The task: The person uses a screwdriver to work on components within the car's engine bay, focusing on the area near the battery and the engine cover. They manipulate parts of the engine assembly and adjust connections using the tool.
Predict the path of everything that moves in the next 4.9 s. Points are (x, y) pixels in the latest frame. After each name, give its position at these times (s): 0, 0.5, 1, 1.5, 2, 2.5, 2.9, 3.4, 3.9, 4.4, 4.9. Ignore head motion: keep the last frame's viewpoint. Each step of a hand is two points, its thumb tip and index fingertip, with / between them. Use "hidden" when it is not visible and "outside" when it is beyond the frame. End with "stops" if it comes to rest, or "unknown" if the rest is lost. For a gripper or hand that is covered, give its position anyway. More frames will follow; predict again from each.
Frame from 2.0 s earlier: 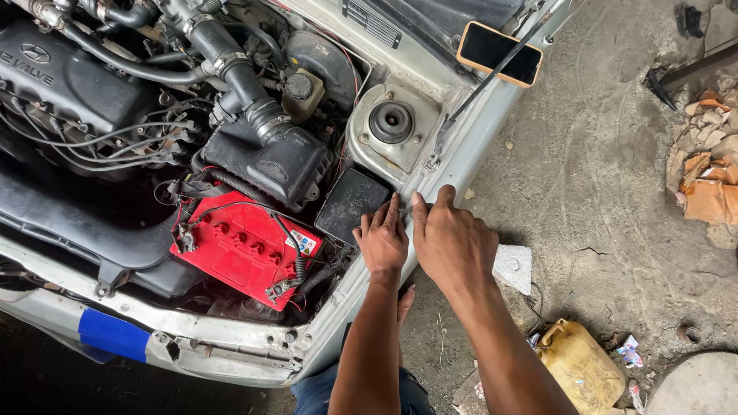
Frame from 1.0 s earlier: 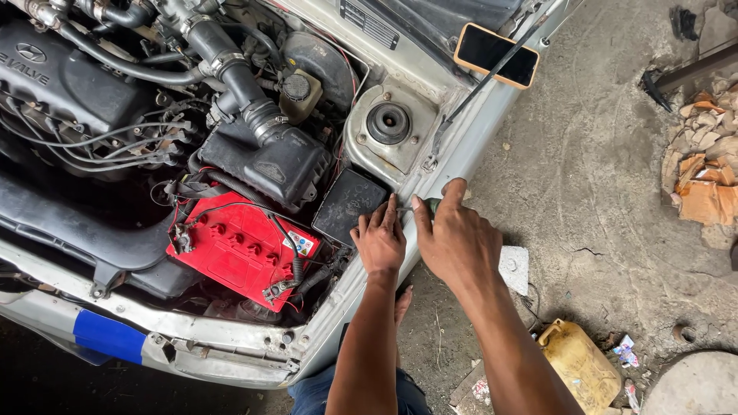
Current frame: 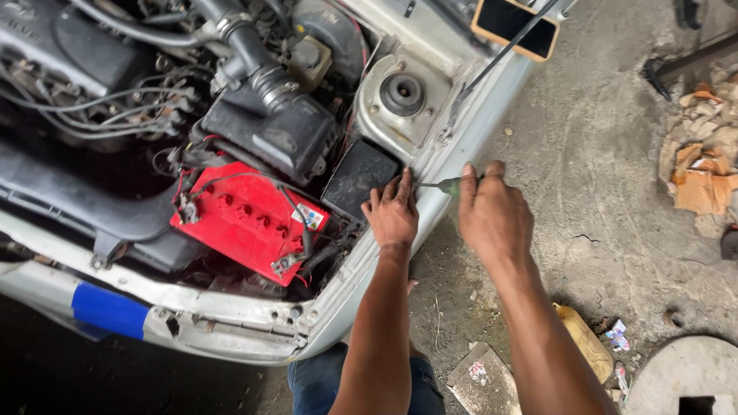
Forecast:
green-handled screwdriver: (452, 186) (430, 254) (352, 258) (316, 162) (313, 138) (296, 131) (291, 130) (302, 134) (297, 135) hidden hidden
left hand: (410, 188)/(407, 169) (393, 205)/(395, 185) (318, 230)/(315, 216) (305, 171)/(326, 137) (298, 155)/(305, 155) (297, 150)/(303, 148) stops
right hand: (463, 171)/(477, 186) (424, 274)/(446, 259) (359, 275)/(363, 251) (311, 166)/(326, 155) (289, 131)/(324, 145) (297, 119)/(319, 134) (284, 107)/(325, 139) (304, 128)/(330, 129) (292, 134)/(318, 130) (289, 126)/(316, 124) (290, 112)/(327, 114)

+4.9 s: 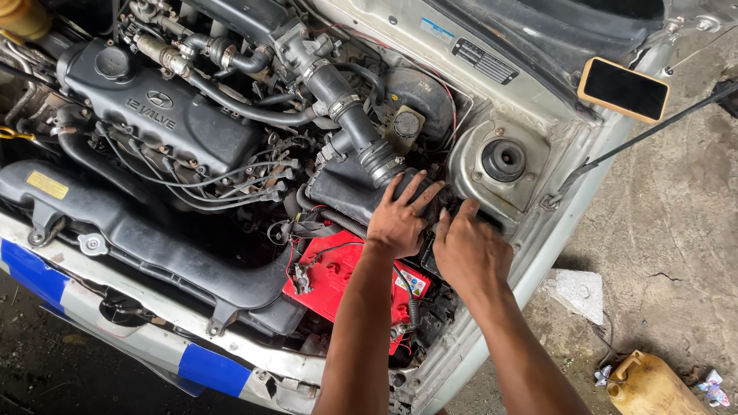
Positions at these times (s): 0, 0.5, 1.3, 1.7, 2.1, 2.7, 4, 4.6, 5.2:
right hand: (443, 216)/(469, 210) (435, 218)/(455, 217) (452, 218)/(467, 215) (446, 220)/(464, 214) (440, 217)/(464, 211) (450, 218)/(473, 217) (446, 222)/(461, 222) (449, 214)/(468, 229) (459, 215)/(480, 226)

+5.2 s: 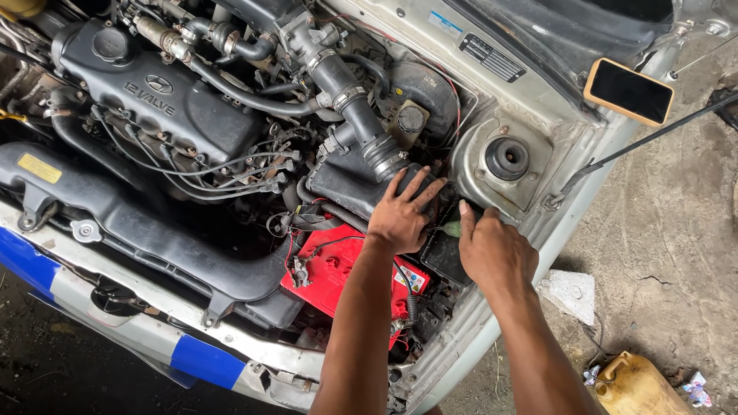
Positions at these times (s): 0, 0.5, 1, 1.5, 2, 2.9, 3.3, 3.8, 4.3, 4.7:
green-handled screwdriver: (452, 228) (444, 232) (442, 231) (441, 230) (444, 244) outside outside (252, 308) (276, 252) (313, 213)
left hand: (420, 235)/(424, 223) (417, 236)/(422, 222) (418, 232)/(421, 221) (419, 233)/(421, 224) (425, 241)/(427, 225) (337, 352)/(327, 329) (266, 360)/(254, 337) (254, 252)/(272, 228) (326, 194)/(332, 188) (378, 164)/(382, 163)
right hand: (464, 212)/(484, 223) (443, 222)/(469, 223) (429, 213)/(456, 225) (451, 217)/(455, 227) (452, 231)/(461, 234) outside outside/(310, 414) (231, 335)/(248, 327) (263, 262)/(264, 266) (315, 211)/(306, 218)

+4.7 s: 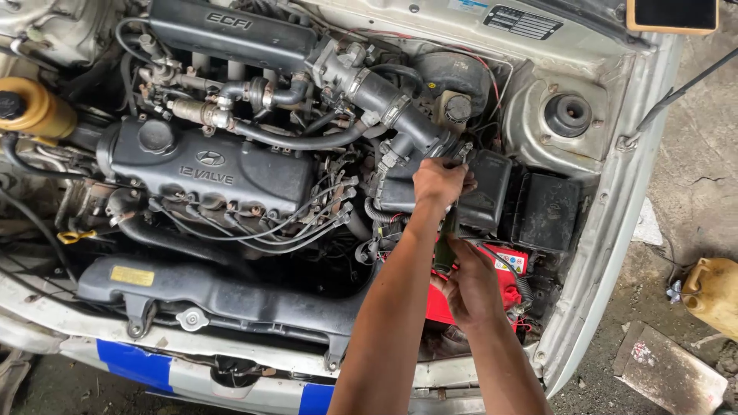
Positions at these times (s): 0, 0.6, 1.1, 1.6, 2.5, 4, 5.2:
green-handled screwdriver: (446, 236) (455, 216) (470, 205) (477, 208) (475, 213) (483, 223) (479, 226)
left hand: (468, 165)/(466, 163) (482, 161)/(477, 163) (478, 139)/(454, 145) (486, 148)/(468, 148) (485, 148)/(480, 156) (492, 148)/(479, 158) (488, 148)/(473, 158)
right hand: (448, 233)/(440, 243) (457, 223)/(451, 230) (478, 213)/(459, 222) (482, 204)/(461, 199) (476, 208)/(453, 224) (496, 204)/(470, 229) (493, 219)/(471, 238)

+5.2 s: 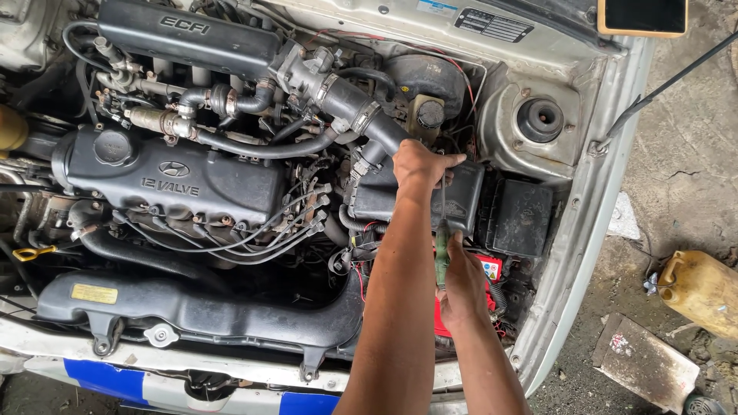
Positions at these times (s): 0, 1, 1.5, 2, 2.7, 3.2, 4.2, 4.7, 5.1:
green-handled screwdriver: (442, 240) (438, 238) (438, 236) (438, 233) (438, 234) (436, 232) (439, 227) (432, 273) (335, 370)
left hand: (453, 158)/(439, 168) (451, 158)/(436, 168) (447, 158)/(432, 168) (452, 158)/(438, 170) (455, 160)/(439, 171) (454, 159)/(440, 170) (453, 158)/(440, 168) (436, 181)/(436, 195) (304, 285)/(322, 286)
right hand: (456, 233)/(435, 252) (437, 232)/(432, 243) (436, 229)/(423, 232) (452, 231)/(425, 234) (439, 227)/(410, 230) (436, 232)/(408, 235) (440, 238)/(413, 242) (436, 266)/(421, 273) (324, 389)/(334, 373)

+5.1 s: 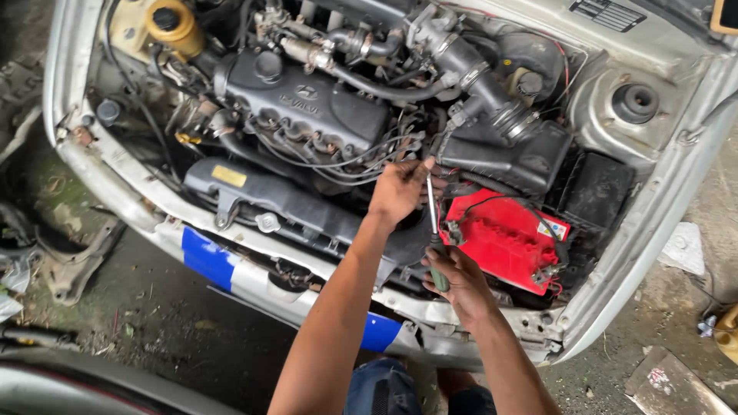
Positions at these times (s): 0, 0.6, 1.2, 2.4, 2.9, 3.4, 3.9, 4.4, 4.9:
green-handled screwdriver: (436, 246) (378, 360) (376, 349) (377, 108) (376, 105) (385, 113) (392, 129) (389, 125) (385, 97)
left hand: (436, 162)/(443, 172) (331, 292)/(346, 281) (311, 282)/(323, 256) (374, 138)/(386, 118) (377, 134)/(393, 118) (379, 136)/(393, 124) (378, 136)/(390, 110) (378, 137)/(394, 123) (383, 135)/(394, 122)
right hand: (428, 253)/(430, 253) (374, 390)/(377, 367) (378, 380)/(384, 353) (382, 109)/(395, 95) (379, 108)/(392, 99) (389, 117)/(402, 109) (400, 137)/(412, 132) (395, 132)/(407, 127) (376, 87)/(396, 89)

